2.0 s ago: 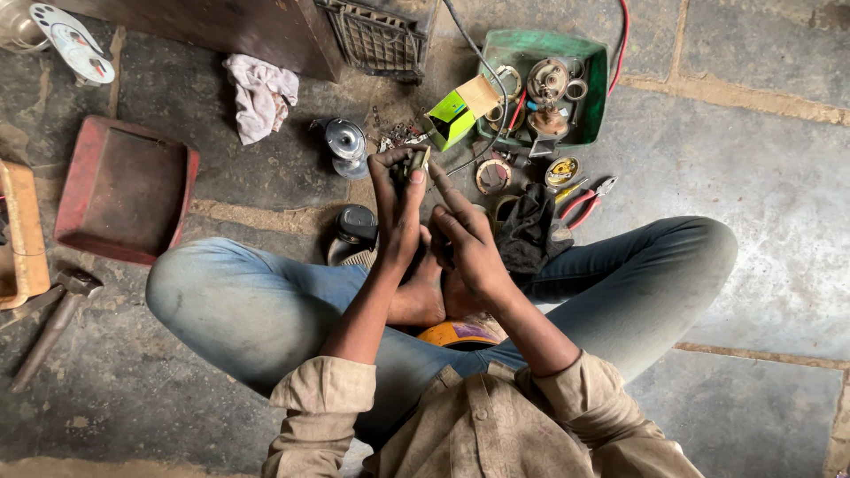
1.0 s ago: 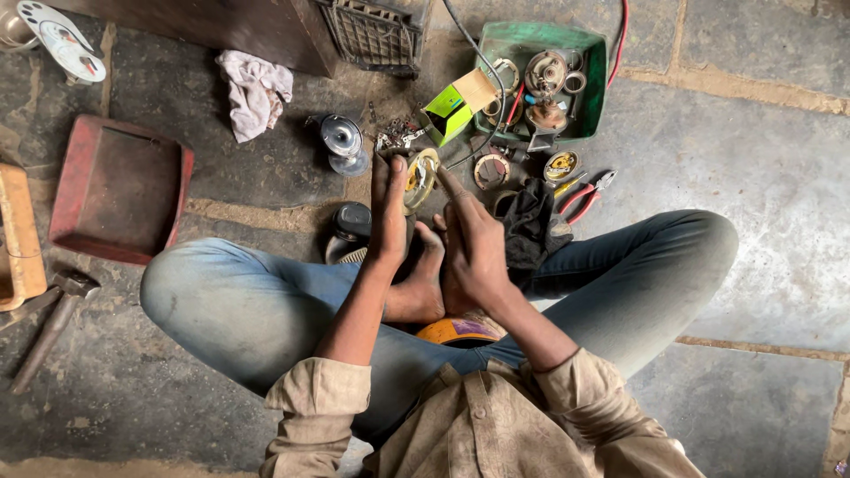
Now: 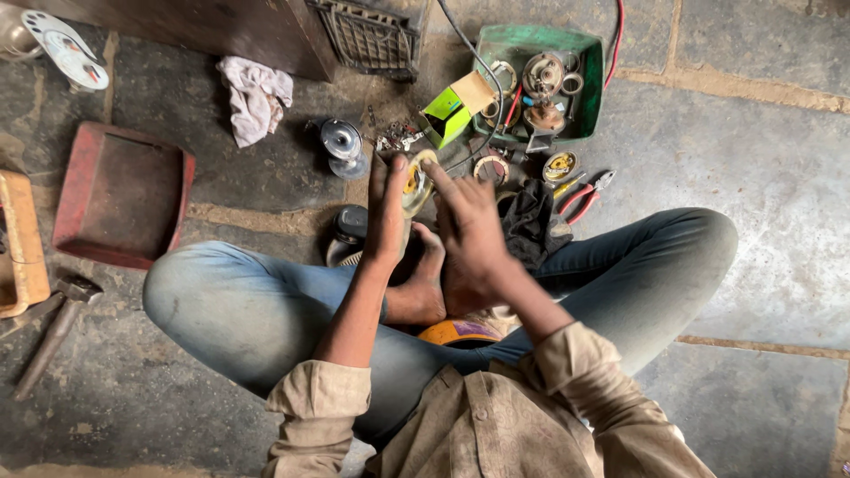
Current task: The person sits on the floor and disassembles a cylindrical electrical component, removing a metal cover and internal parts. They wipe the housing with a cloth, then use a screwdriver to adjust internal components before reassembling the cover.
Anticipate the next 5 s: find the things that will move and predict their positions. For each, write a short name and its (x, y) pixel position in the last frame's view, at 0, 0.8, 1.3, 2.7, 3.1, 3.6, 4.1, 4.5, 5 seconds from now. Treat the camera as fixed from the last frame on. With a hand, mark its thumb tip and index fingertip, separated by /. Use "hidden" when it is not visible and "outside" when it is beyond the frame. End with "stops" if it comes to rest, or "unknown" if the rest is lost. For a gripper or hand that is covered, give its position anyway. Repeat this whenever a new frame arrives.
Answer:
round brass horn housing: (416, 182) (425, 194) (422, 186) (430, 195) stops
small steel spanner: hidden hidden (455, 206) (462, 183) (462, 181) (467, 180) (459, 183) stops
left hand: (395, 163)/(407, 158) (415, 164)/(417, 173) (426, 168)/(423, 174) (400, 173)/(402, 164) (407, 171)/(412, 165) (404, 170)/(405, 161) (398, 174)/(401, 168) stops
right hand: (436, 213)/(432, 161) (444, 212)/(455, 185) (454, 190)/(445, 199) (439, 184)/(444, 181) (438, 181)/(442, 181) (439, 181)/(442, 182) (435, 183)/(438, 182) stops

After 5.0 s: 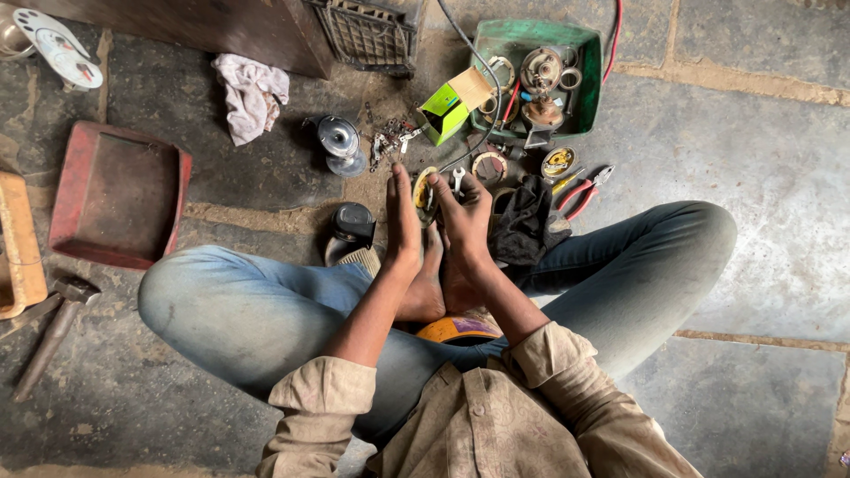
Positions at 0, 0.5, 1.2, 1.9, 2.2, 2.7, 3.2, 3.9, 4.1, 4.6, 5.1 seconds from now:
round brass horn housing: (426, 193) (424, 190) (401, 170) (402, 171) (409, 170) (424, 167) (411, 154) (410, 152) (412, 152) (416, 148) (423, 151)
yellow-handled screwdriver: (566, 179) (566, 179) (566, 179) (566, 179) (537, 182) (488, 185) (436, 190) (441, 192) (443, 191) (445, 191) (453, 193)
left hand: (395, 172)/(397, 169) (389, 166)/(397, 162) (390, 171)/(384, 156) (406, 168)/(421, 160) (406, 168)/(412, 159) (436, 179)/(426, 154) (427, 170)/(410, 145) (430, 170)/(411, 155) (430, 170)/(410, 149) (433, 170)/(414, 145) (438, 171)/(420, 144)
right hand: (432, 181)/(434, 182) (436, 181)/(439, 178) (464, 166)/(474, 161) (484, 168)/(487, 167) (565, 166)/(579, 175) (593, 155)/(597, 159) (451, 200)/(447, 217) (459, 192)/(440, 211) (458, 193)/(445, 209) (459, 190)/(451, 201) (468, 181)/(463, 198)

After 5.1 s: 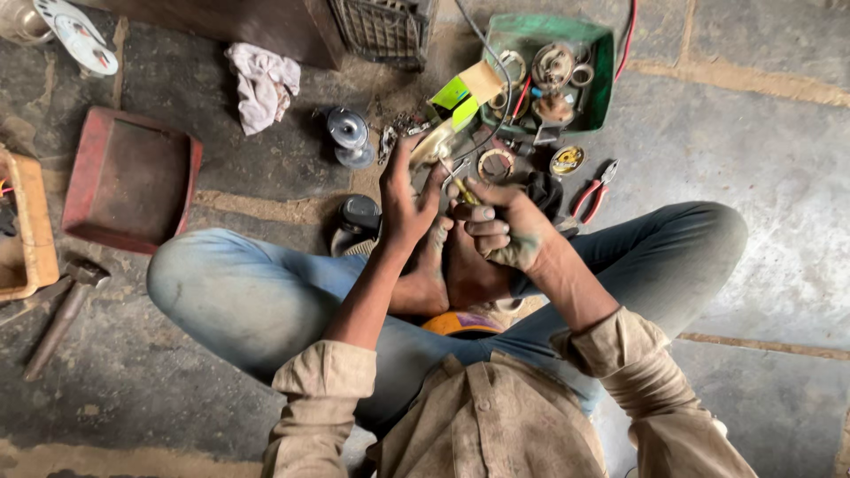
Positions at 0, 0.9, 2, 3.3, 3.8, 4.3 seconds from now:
round brass horn housing: (432, 143) (417, 134) (430, 141) stops
yellow-handled screwdriver: (461, 187) (453, 176) (465, 182) (464, 181) (466, 170) (465, 173)
left hand: (446, 164)/(429, 136) (430, 152)/(410, 127) (441, 160)/(426, 137) (444, 161)/(433, 137) (453, 165)/(434, 142) (445, 162)/(431, 142)
right hand: (476, 175)/(470, 193) (462, 171)/(460, 178) (476, 180)/(466, 183) (474, 200)/(472, 202) (476, 188)/(476, 187) (471, 194)/(470, 191)

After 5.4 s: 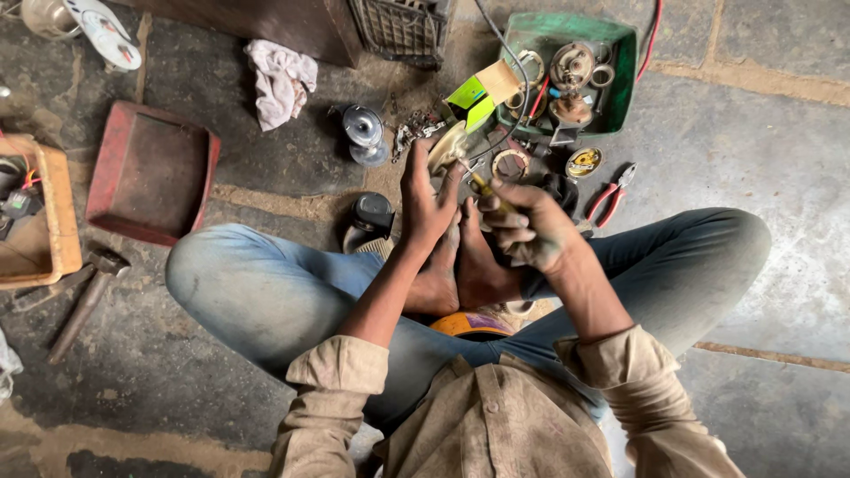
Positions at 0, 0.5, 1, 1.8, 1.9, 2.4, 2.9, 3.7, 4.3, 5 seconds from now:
round brass horn housing: (448, 146) (453, 151) (450, 149) (453, 152) (453, 151) (453, 153) (459, 159) (458, 159) (476, 175) (466, 184)
yellow-handled screwdriver: (482, 187) (482, 184) (480, 176) (484, 185) (483, 181) (486, 183) (486, 187) (498, 195) hidden hidden
left hand: (461, 165)/(444, 147) (464, 169)/(445, 142) (464, 170)/(445, 139) (468, 170)/(450, 139) (468, 171)/(449, 140) (468, 171)/(449, 141) (472, 177)/(459, 149) (471, 177)/(454, 145) (474, 200)/(476, 156) (438, 167)/(452, 163)
right hand: (486, 187)/(488, 178) (495, 189)/(490, 194) (489, 193)/(486, 190) (494, 197)/(497, 193) (496, 200)/(498, 194) (498, 200)/(502, 191) (489, 194)/(493, 192) (488, 199)/(497, 187) (522, 167)/(498, 170) (500, 169)/(507, 158)

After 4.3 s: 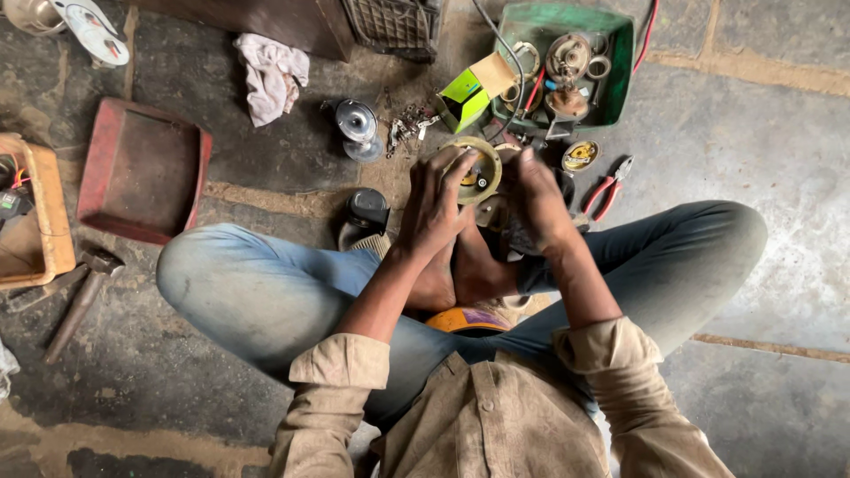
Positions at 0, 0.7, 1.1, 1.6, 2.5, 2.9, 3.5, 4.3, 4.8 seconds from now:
round brass horn housing: (471, 170) (462, 179) (461, 177) (457, 169) (456, 173) (458, 175) (454, 174) (448, 174) (457, 185)
small metal contact strip: hidden (454, 175) (458, 171) hidden hidden (476, 161) (485, 166) (498, 171) (501, 173)
left hand: (470, 195)/(471, 151) (433, 162)/(448, 157) (438, 163)/(442, 153) (429, 155)/(455, 158) (426, 157)/(432, 145) (433, 155)/(453, 164) (426, 154)/(450, 158) (454, 172)/(448, 157) (467, 176)/(463, 163)
right hand: (518, 161)/(494, 165) (496, 163)/(502, 152) (456, 176)/(466, 165) (452, 178)/(461, 161) (466, 172)/(473, 151) (462, 172)/(470, 163) (475, 191)/(477, 171) (481, 181)/(478, 174) (483, 183)/(479, 176)

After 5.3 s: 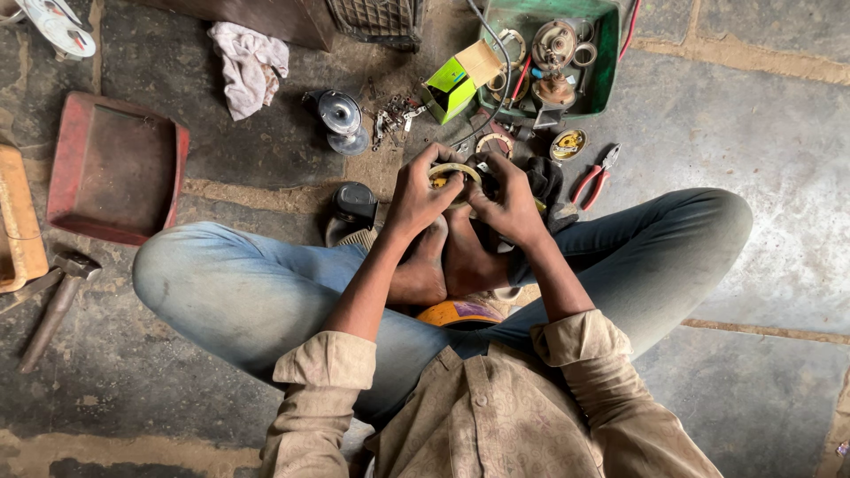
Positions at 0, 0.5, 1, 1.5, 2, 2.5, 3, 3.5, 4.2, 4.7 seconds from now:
round brass horn housing: (453, 183) (456, 183) (452, 183) (452, 185) (417, 164) (414, 163) (402, 152) (411, 156) stops
yellow-handled screwdriver: (538, 204) (538, 204) (538, 204) (538, 204) (538, 204) (538, 204) hidden hidden (474, 178) (465, 172)
small metal contact strip: (483, 167) (489, 165) (480, 169) (475, 173) (467, 172) (459, 171) (459, 171) (459, 171) (459, 171) hidden
left hand: (460, 176)/(458, 165) (464, 175)/(459, 161) (460, 177)/(457, 164) (459, 177)/(450, 169) (413, 151)/(411, 136) (394, 149)/(427, 146) (394, 149)/(418, 134) (397, 159)/(424, 145) (392, 147)/(420, 144) (394, 148)/(422, 140)
right hand: (473, 188)/(479, 159) (470, 185)/(472, 163) (470, 187)/(474, 164) (462, 188)/(472, 164) (474, 160)/(477, 156) (473, 162)/(477, 149) (510, 169)/(509, 157) (481, 188)/(467, 158) (481, 200)/(481, 166) (473, 191)/(475, 166)

